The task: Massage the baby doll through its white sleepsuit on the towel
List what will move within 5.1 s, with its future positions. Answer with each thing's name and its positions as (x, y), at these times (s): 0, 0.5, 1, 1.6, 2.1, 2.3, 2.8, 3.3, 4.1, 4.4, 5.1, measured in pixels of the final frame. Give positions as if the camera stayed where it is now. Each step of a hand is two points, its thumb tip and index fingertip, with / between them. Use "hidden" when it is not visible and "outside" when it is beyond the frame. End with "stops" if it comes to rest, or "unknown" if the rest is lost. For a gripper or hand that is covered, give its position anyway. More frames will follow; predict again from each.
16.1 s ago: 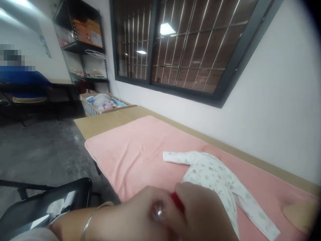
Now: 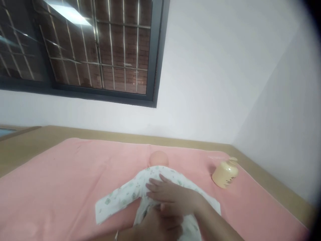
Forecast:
baby doll in white sleepsuit: (161, 191) (161, 191) (161, 191) (161, 191) (161, 191) (161, 191) (161, 191) (161, 191) (164, 203) (164, 202) (159, 198)
left hand: (179, 229)/(176, 233) (178, 237)/(179, 233) (183, 240)/(182, 233) (183, 238)/(181, 234) (176, 224)/(178, 226) (182, 238)/(180, 232) (182, 238)/(183, 232) (179, 227)/(180, 228) (160, 196)/(162, 200) (160, 178)/(156, 173) (155, 169)/(152, 176)
right hand: (160, 207)/(146, 194) (160, 212)/(152, 186) (163, 184)/(152, 182) (152, 194)/(144, 186) (156, 199)/(145, 193) (154, 195)/(146, 189) (159, 188)/(152, 173) (160, 187)/(155, 173) (175, 194)/(176, 200) (173, 181)/(173, 183) (166, 180)/(167, 182)

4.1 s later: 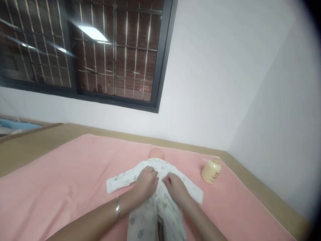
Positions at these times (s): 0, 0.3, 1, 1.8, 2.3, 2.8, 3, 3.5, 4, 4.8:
left hand: (155, 176)/(156, 181) (156, 166)/(154, 163) (153, 160)/(150, 167) (152, 164)/(150, 168) (153, 160)/(151, 167) (153, 161)/(150, 167) (152, 161)/(148, 167) (154, 160)/(152, 167) (154, 161)/(150, 167) (157, 158)/(152, 167)
right hand: (167, 178)/(167, 183) (166, 169)/(166, 171) (161, 168)/(162, 171) (168, 163)/(167, 167) (165, 167)/(164, 170) (164, 165)/(164, 171) (163, 165)/(163, 170) (163, 167)/(162, 169) (165, 166)/(165, 173) (162, 159)/(164, 170)

